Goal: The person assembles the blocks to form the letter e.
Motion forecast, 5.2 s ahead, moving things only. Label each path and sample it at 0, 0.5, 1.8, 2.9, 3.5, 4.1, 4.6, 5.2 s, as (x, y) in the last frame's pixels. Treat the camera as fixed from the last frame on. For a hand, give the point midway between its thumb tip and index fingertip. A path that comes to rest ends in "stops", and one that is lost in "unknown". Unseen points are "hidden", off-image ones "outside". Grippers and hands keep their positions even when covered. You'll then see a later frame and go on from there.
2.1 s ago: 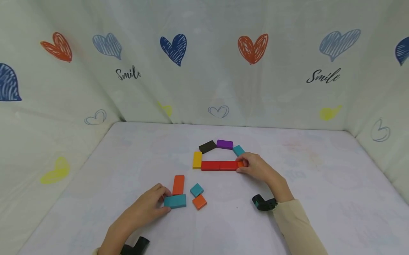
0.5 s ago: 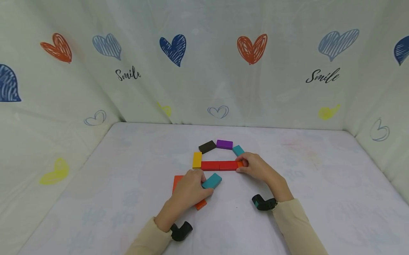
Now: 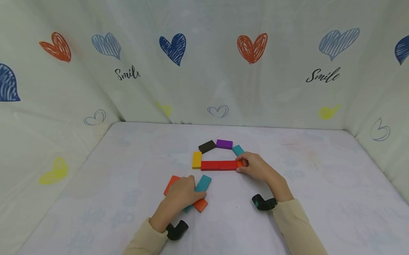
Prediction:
long teal block: (203, 184) (198, 182) (196, 178) stops
left hand: (196, 195) (194, 198) (191, 183) (191, 182) (191, 182) (182, 176) (165, 185) (164, 194)

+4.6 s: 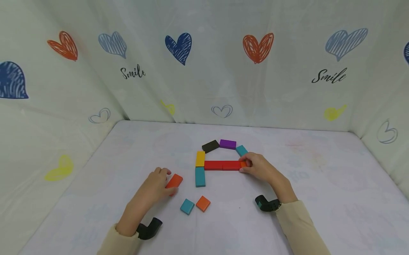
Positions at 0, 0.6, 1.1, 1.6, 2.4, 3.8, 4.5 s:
long orange block: (174, 183) (174, 184) (183, 187) (188, 190) (200, 193) (221, 188) (221, 188)
left hand: (169, 184) (167, 192) (176, 194) (182, 196) (194, 199) (214, 191) (212, 190)

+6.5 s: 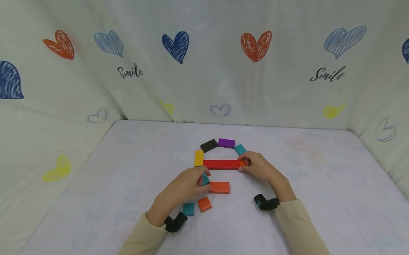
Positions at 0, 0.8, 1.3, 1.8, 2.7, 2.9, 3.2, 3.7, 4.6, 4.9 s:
small teal square block: (189, 209) (188, 209) (189, 207) (207, 195) (237, 187) stops
left hand: (207, 185) (186, 213) (185, 214) (203, 199) (233, 192) (233, 192) (231, 191) (230, 192) (227, 185) (221, 186)

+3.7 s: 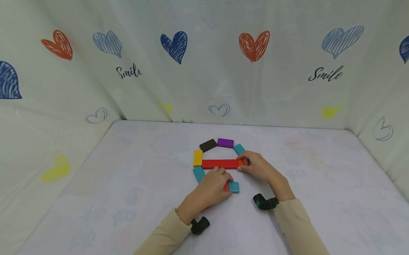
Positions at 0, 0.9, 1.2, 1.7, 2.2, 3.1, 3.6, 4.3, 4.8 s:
small orange square block: (204, 205) (204, 205) (204, 205) (204, 205) (204, 205) (203, 204) (203, 204) (211, 202) (224, 192)
left hand: (229, 191) (226, 185) (220, 186) (207, 196) (204, 208) (201, 210) (201, 210) (209, 206) (222, 196)

